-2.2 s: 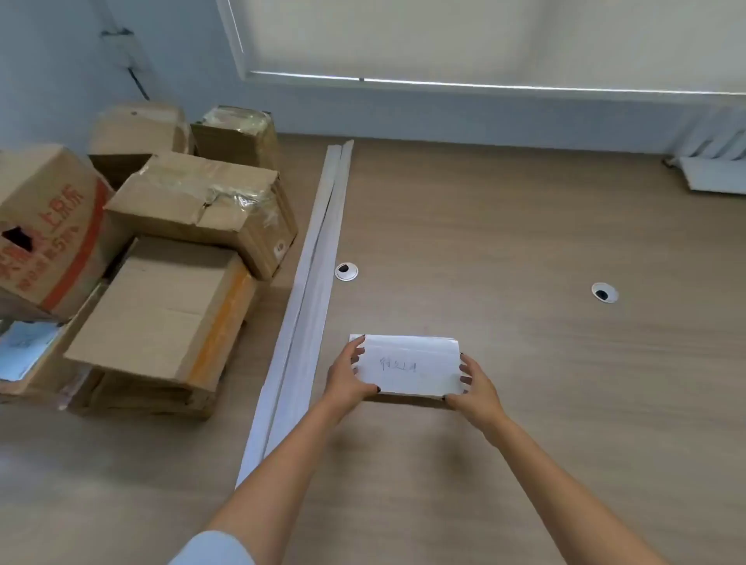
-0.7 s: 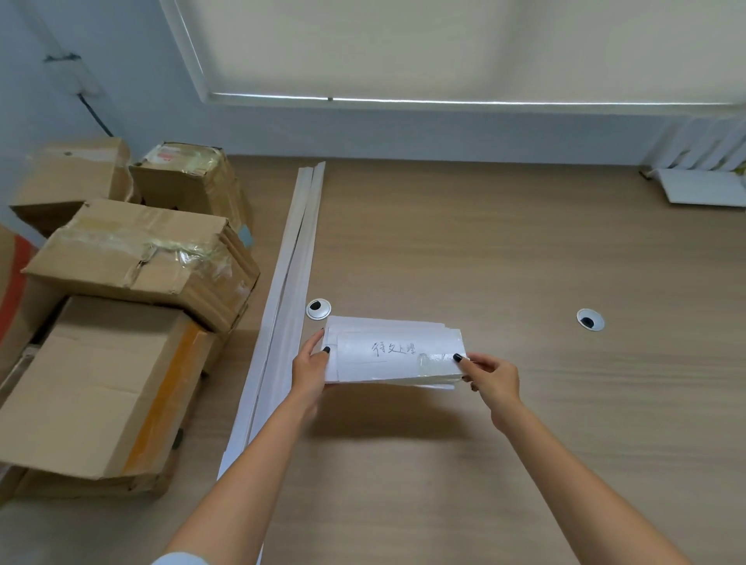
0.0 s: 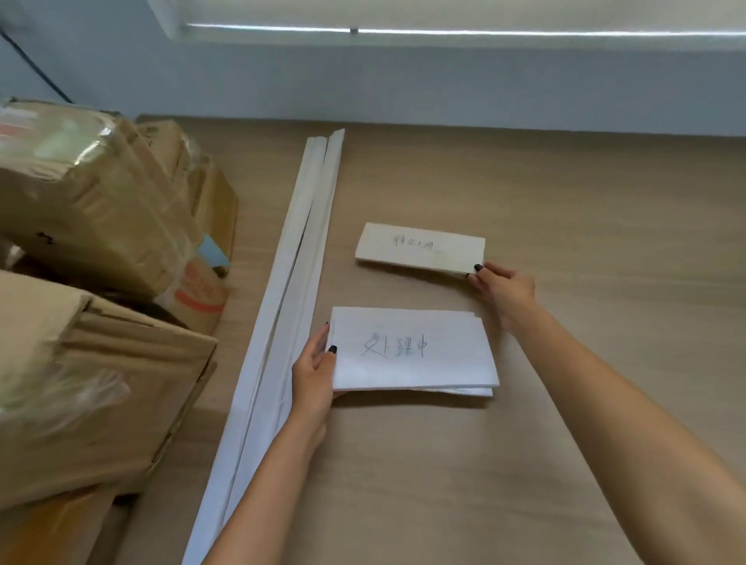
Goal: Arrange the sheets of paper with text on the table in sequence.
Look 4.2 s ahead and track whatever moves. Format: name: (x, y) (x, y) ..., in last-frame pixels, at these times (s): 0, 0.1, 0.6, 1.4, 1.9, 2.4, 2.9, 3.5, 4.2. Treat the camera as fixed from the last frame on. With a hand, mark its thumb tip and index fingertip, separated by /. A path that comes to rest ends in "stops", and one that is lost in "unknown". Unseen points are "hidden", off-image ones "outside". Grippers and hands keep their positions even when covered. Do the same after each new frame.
small white card marked 待处理: (420, 248) (412, 221) (397, 186) stops
white card marked 处理中: (413, 348) (413, 339) (410, 307) (558, 369) (671, 416) (624, 344) (565, 206) (545, 200) (545, 200)
white card marked 已完成: hidden hidden hidden hidden hidden (589, 386) (553, 305) (592, 315) outside
left hand: (333, 352)/(332, 323) (334, 334)/(337, 307) (334, 296)/(336, 273) (490, 411)/(470, 366) (658, 494)/(612, 424) (589, 398)/(557, 356) (524, 305)/(521, 276) (559, 328)/(552, 294) outside
right hand: (476, 273)/(477, 268) (463, 244)/(467, 240) (454, 198)/(462, 203) outside/(735, 413) outside outside (644, 224)/(648, 223) (706, 277)/(699, 284) outside

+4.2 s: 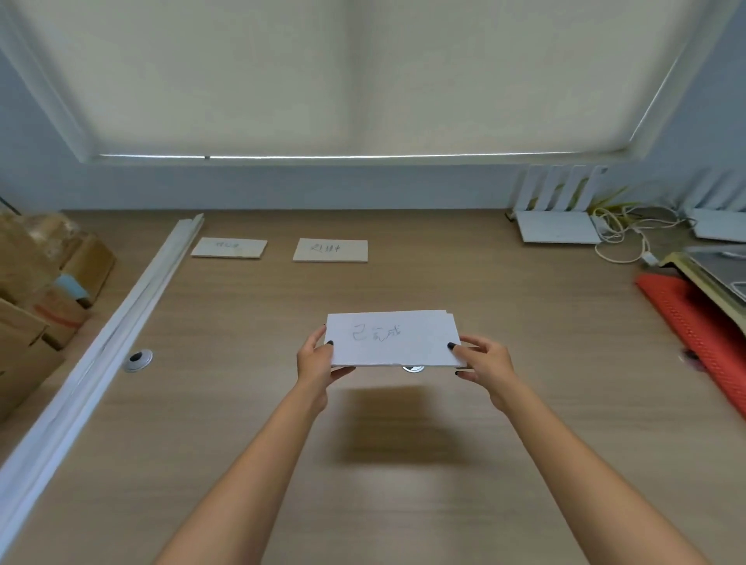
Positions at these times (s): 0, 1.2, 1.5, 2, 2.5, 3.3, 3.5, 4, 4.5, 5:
white card marked 已完成: (393, 339) (485, 322) (462, 271) (455, 239) (440, 252) stops
white card marked 异常: hidden (474, 348) (447, 315) (463, 290) (509, 293) (542, 261) (543, 257) (548, 253) stops
left hand: (333, 352)/(328, 327) (436, 341)/(425, 318) (413, 319)/(410, 298) (428, 291)/(427, 271) (479, 293)/(470, 281) (515, 263)/(502, 252) (515, 258)/(501, 245) (534, 286)/(523, 270) (547, 356)/(529, 313) (406, 414)/(390, 357)
right hand: (450, 347)/(453, 336) (555, 326)/(549, 322) (507, 273)/(506, 272) (500, 238)/(506, 236) (566, 285)/(565, 280) (582, 268)/(587, 254) (578, 264)/(585, 247) (589, 291)/(590, 272) (588, 359)/(577, 317) (448, 406)/(445, 351)

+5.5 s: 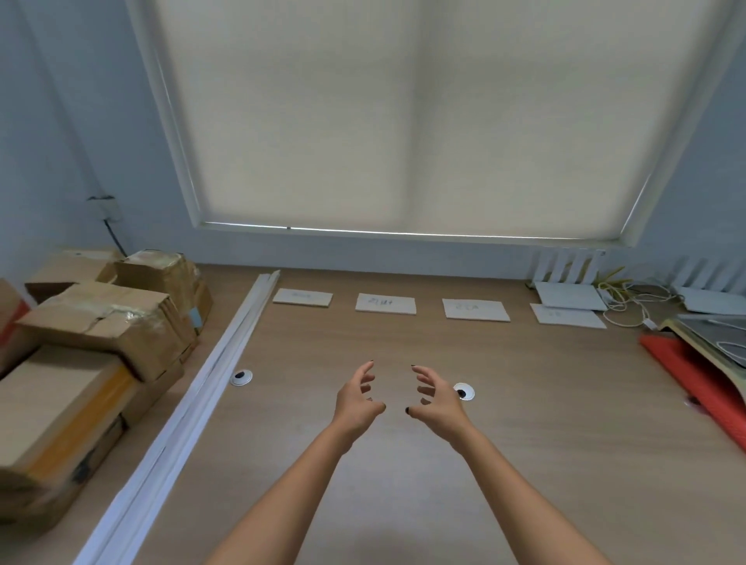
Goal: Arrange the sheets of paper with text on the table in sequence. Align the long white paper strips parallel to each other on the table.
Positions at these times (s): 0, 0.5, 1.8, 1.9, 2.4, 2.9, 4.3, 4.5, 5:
long white paper strip: (192, 390) (192, 390) (192, 390) (192, 390) (195, 428) (189, 425) (202, 423) (212, 389) (212, 389)
long white paper strip: (213, 390) (213, 390) (213, 390) (213, 390) (210, 429) (211, 427) (197, 420) stops
left hand: (380, 404)/(372, 362) (292, 397)/(289, 358) (167, 451)/(161, 427) (168, 448)/(161, 425) (169, 442)/(159, 430) (172, 435)/(160, 426) (158, 439)/(148, 428) (158, 437)/(149, 427) (161, 434)/(151, 423)
right hand: (409, 411)/(411, 369) (327, 405)/(334, 368) (155, 459)/(180, 435) (158, 457)/(182, 435) (166, 450)/(174, 444) (178, 443)/(175, 445) (183, 457)/(179, 453) (188, 457)/(183, 452) (175, 441)/(189, 424)

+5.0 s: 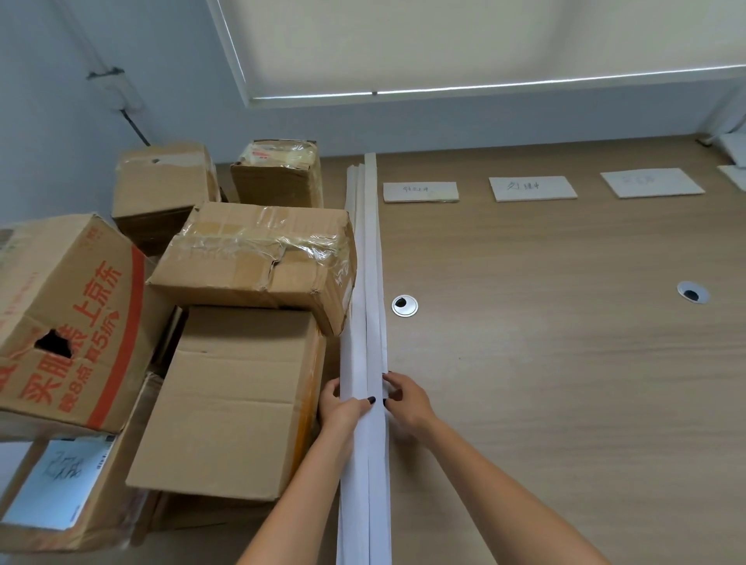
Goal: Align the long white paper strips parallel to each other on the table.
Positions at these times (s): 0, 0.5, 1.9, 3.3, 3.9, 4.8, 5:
long white paper strip: (374, 361) (413, 348) (546, 327) (529, 312) stops
long white paper strip: (362, 361) (398, 346) (481, 305) (498, 291) (630, 296) (739, 306) (723, 303)
long white paper strip: (354, 361) (411, 354) (591, 293) (596, 267) outside outside outside
long white paper strip: (347, 361) (388, 348) (500, 303) (513, 285) (666, 294) outside outside
left hand: (374, 395)/(346, 381) (418, 388)/(386, 367) (536, 354)/(506, 333) (546, 329)/(518, 311) (688, 332)/(680, 315) outside outside
right hand: (386, 398)/(385, 374) (423, 389)/(411, 382) (575, 375)/(562, 371) (568, 350)/(558, 347) (713, 376)/(691, 371) outside outside

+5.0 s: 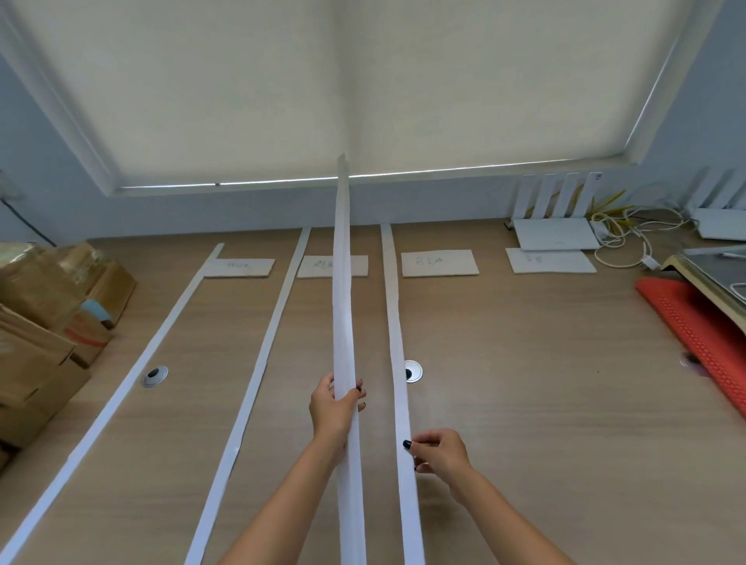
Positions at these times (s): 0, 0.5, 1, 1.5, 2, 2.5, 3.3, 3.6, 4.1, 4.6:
long white paper strip: (346, 355) (349, 354) (442, 375) (696, 423) (688, 406) (661, 385) (648, 396) (648, 396) (589, 396) (568, 415)
long white paper strip: (342, 355) (344, 358) (417, 371) (548, 377) (548, 376) (552, 366) (561, 369) (561, 374) (572, 393) (569, 410)
left hand: (357, 387)/(349, 376) (361, 384)/(349, 372) (436, 399)/(430, 383) (570, 406)/(571, 396) (570, 403)/(562, 394) (568, 389)/(570, 379) (578, 395)/(580, 383) (580, 401)/(578, 390) (589, 415)/(593, 403) (589, 437)/(588, 425)
right hand: (406, 446)/(411, 446) (409, 459)/(409, 454) (437, 435)/(422, 432) (613, 451)/(605, 451) (606, 439)/(608, 448) (600, 439)/(597, 448) (617, 446)/(593, 435) (621, 445)/(600, 439) outside/(574, 543) outside/(577, 552)

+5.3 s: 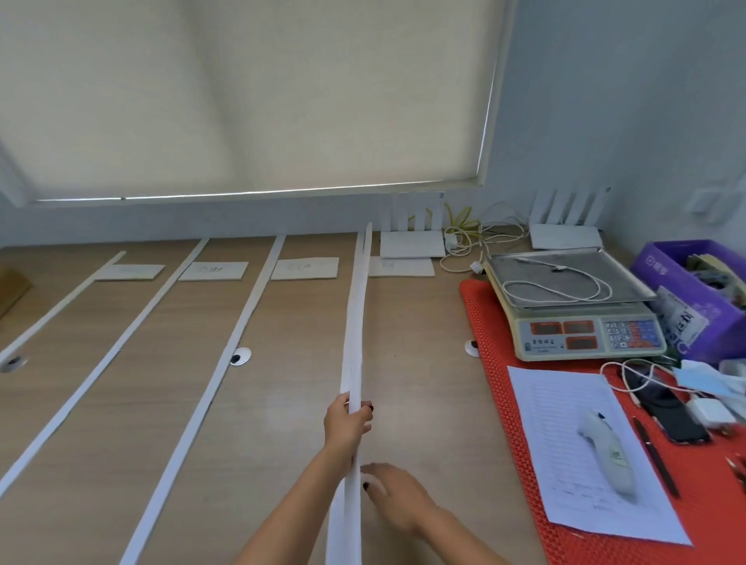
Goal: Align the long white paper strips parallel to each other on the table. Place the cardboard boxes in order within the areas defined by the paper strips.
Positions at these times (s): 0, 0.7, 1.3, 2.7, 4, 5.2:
long white paper strip: (356, 379) (462, 375) (486, 388) (465, 365) (465, 365) hidden
left hand: (365, 410)/(365, 401) (500, 410)/(485, 403) (498, 444)/(499, 418) (479, 438)/(471, 412) (140, 396)/(154, 359) outside
right hand: (369, 479)/(361, 463) (506, 461)/(488, 434) (525, 464)/(506, 433) (525, 459)/(510, 443) (165, 386)/(177, 351) outside

